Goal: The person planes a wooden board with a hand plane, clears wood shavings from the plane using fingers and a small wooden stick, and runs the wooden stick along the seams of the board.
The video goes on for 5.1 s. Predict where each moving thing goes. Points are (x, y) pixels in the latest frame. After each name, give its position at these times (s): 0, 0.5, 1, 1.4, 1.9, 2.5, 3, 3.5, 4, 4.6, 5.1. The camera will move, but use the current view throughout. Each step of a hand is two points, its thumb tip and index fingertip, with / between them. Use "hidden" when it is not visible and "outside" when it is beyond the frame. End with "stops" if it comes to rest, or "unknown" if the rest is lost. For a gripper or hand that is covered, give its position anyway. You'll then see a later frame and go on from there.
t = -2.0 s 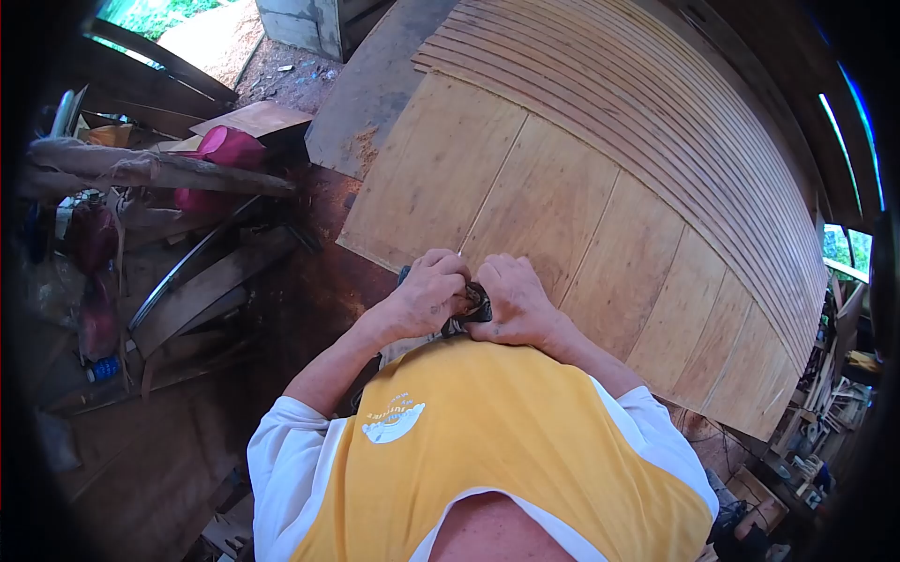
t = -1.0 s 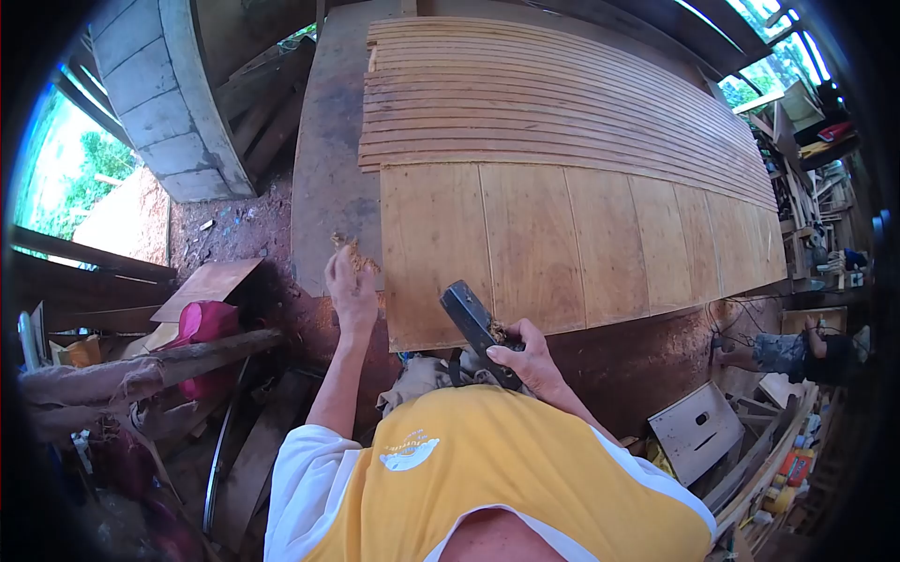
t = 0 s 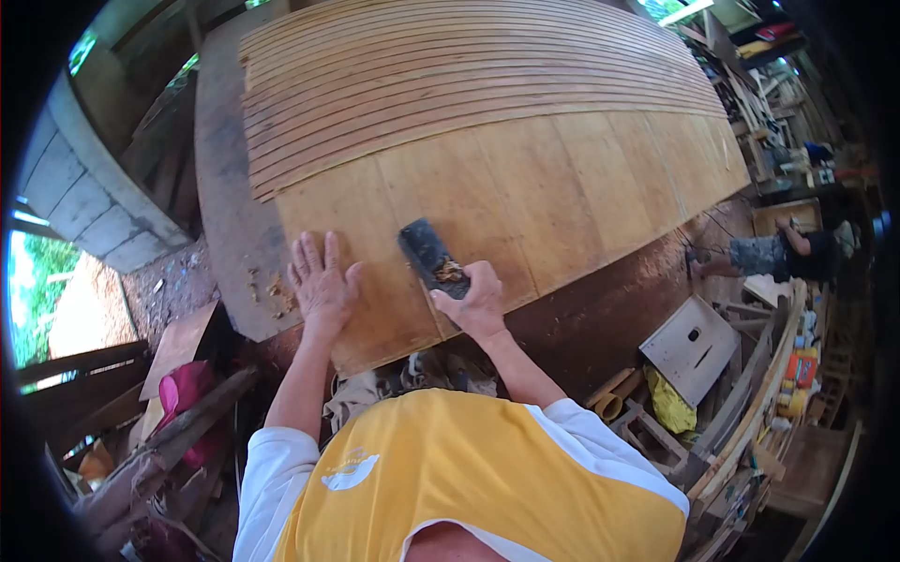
black wooden hand plane: (435, 261) (439, 267) (440, 271) (452, 269) (436, 266) (528, 338) (591, 368) (614, 329) (640, 304) (682, 326) (705, 309)
right hand: (436, 294)/(464, 275) (436, 292)/(460, 278) (439, 291)/(457, 283) (448, 288)/(465, 273) (429, 301)/(460, 283) (527, 363)/(525, 353) (591, 382)/(580, 382) (615, 338)/(603, 341) (643, 310)/(632, 317) (685, 329)/(676, 333) (707, 312)/(699, 311)

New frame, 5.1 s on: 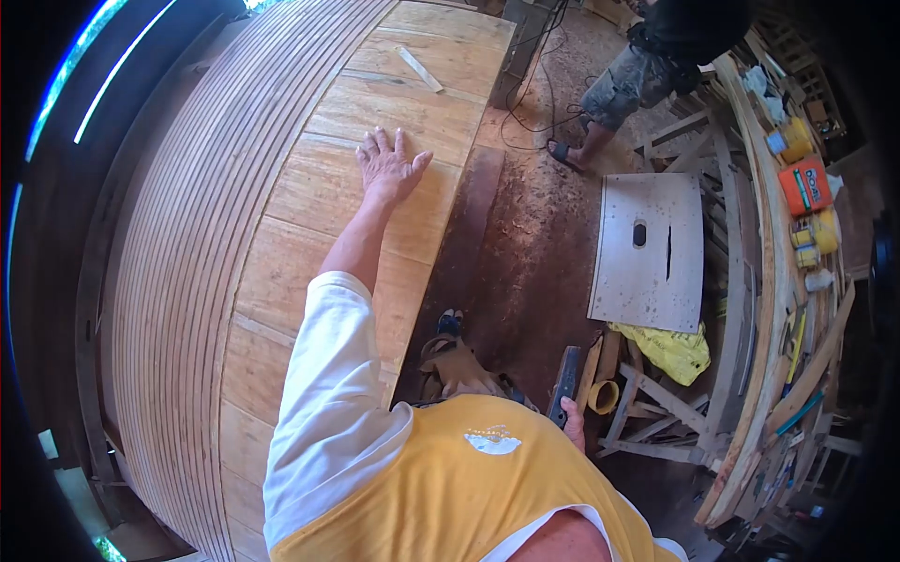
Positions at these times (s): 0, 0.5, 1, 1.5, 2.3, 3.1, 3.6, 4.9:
black wooden hand plane: (564, 386) (574, 311) (762, 313) (791, 280) (767, 259) (687, 259) (607, 270) (611, 273)
left hand: (429, 153)/(397, 129) (451, 97)/(441, 80) (431, 107)/(425, 101) (436, 117)/(424, 106) (439, 114)/(431, 106) (675, 292)/(668, 288) (606, 301)/(604, 295) (611, 302)/(607, 293)
right hand: (564, 400)/(556, 396) (574, 323)/(574, 330) (758, 319)/(756, 330) (790, 281)/(786, 294) (765, 266)/(765, 275) (707, 299)/(716, 298) (800, 340)/(801, 354) (792, 369)/(787, 373)

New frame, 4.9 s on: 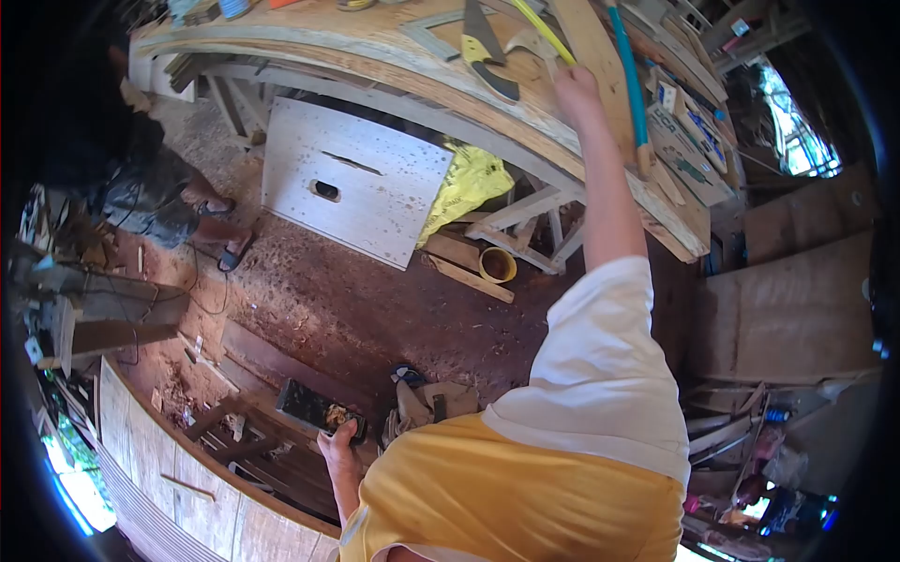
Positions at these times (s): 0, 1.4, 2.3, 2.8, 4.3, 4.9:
black wooden hand plane: (321, 412) (285, 513) (247, 524) (255, 511) (214, 526) (212, 535)
small flat wooden stick: (548, 56) (310, 457) (285, 520) (278, 510) (263, 521) (274, 540)
left hand: (350, 426)/(344, 408) (326, 530)/(311, 497) (290, 524)/(270, 512) (293, 518)/(253, 507) (267, 523)/(234, 499) (261, 532)/(231, 504)
right hand: (552, 73)/(554, 78) (299, 468)/(296, 464) (269, 538)/(274, 529) (260, 524)/(272, 517) (235, 546)/(245, 544) (247, 561)/(248, 553)

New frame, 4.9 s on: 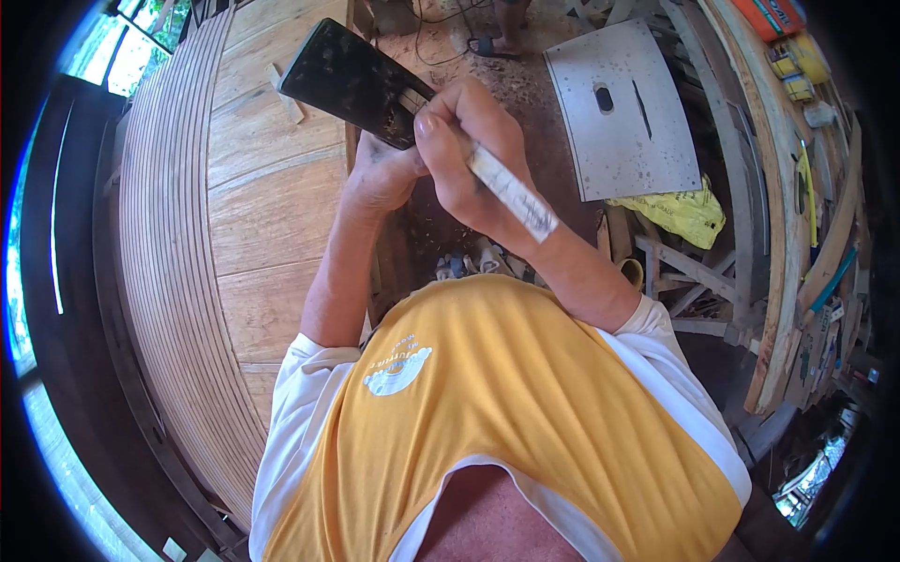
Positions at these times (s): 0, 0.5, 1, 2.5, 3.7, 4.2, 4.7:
black wooden hand plane: (360, 87) (348, 124) (391, 109) (620, 129) (728, 121) (723, 100) outside
small flat wooden stick: (481, 163) (489, 114) (522, 116) (736, 209) (806, 210) stops
left hand: (442, 147)/(434, 103) (442, 177)/(434, 127) (434, 157)/(415, 102) (589, 130)/(631, 105) (713, 112)/(728, 102) (710, 97)/(718, 82) (628, 0)/outside
right hand: (422, 128)/(439, 127) (435, 115)/(455, 130) (505, 96)/(507, 122) (741, 181)/(747, 180) (815, 231)/(819, 236) (781, 63)/(782, 64) outside

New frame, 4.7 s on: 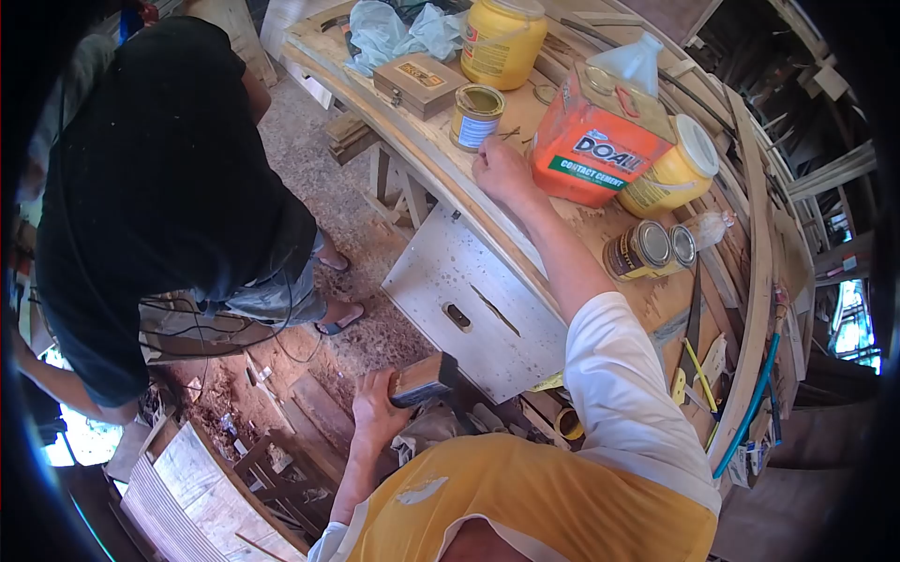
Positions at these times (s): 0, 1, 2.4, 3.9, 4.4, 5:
black wooden hand plane: (413, 381) (406, 369) (633, 413) (637, 412) (618, 396) (627, 399)
thin metal nail: (503, 136) hidden (639, 447) (651, 450) (644, 433) (636, 415)
left hand: (406, 400)/(395, 372) (431, 407)/(423, 385) (623, 450)/(619, 421) (630, 458)/(632, 436) (621, 430)/(599, 414) (623, 431)/(610, 414)
right hand: (480, 157)/(486, 154) (543, 232)/(543, 220) (640, 441)/(641, 440) (654, 449)/(653, 448) (627, 433)/(632, 432) (638, 412)/(641, 414)

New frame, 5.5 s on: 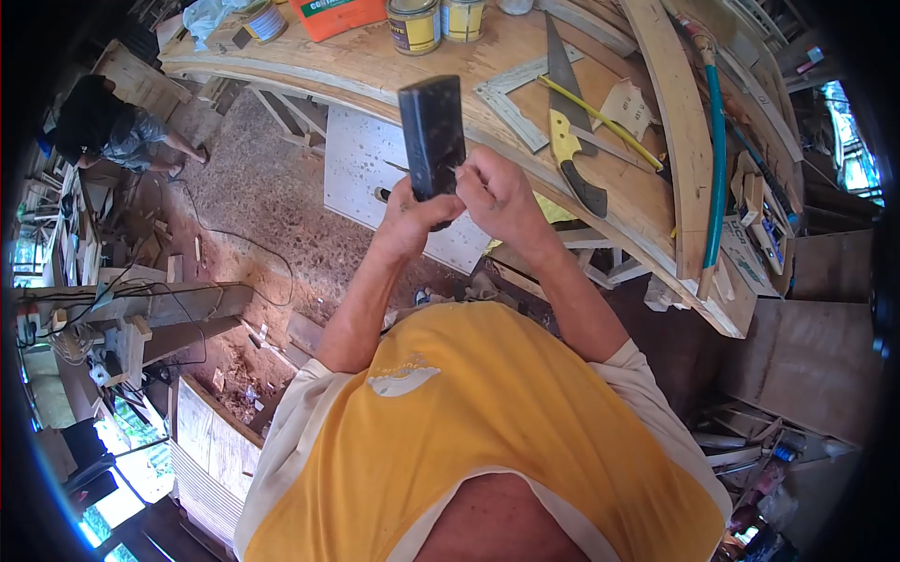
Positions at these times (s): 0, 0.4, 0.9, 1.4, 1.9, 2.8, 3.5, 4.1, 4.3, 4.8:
black wooden hand plane: (435, 146) (434, 135) (426, 138) (392, 132) (387, 119) (377, 113) (377, 118) (356, 119) (355, 102) (360, 100)
thin metal nail: (453, 170) (446, 165) (452, 162) (424, 141) (422, 126) (419, 112) (414, 124) (385, 122) hidden hidden
left hand: (459, 201)/(459, 183) (452, 198)/(449, 183) (451, 182)/(437, 166) (423, 185)/(426, 169) (420, 170)/(418, 158) (413, 157)/(411, 149) (414, 169)/(410, 159) (388, 164)/(398, 143) (397, 162)/(398, 141) (398, 158)/(391, 137)
right hand: (461, 174)/(470, 177) (455, 169)/(463, 168) (445, 159)/(460, 161) (441, 153)/(444, 152) (431, 131)/(440, 136) (429, 114)/(444, 113) (417, 127)/(426, 125) (400, 127)/(412, 129) (381, 143)/(395, 140) (382, 129)/(398, 128)

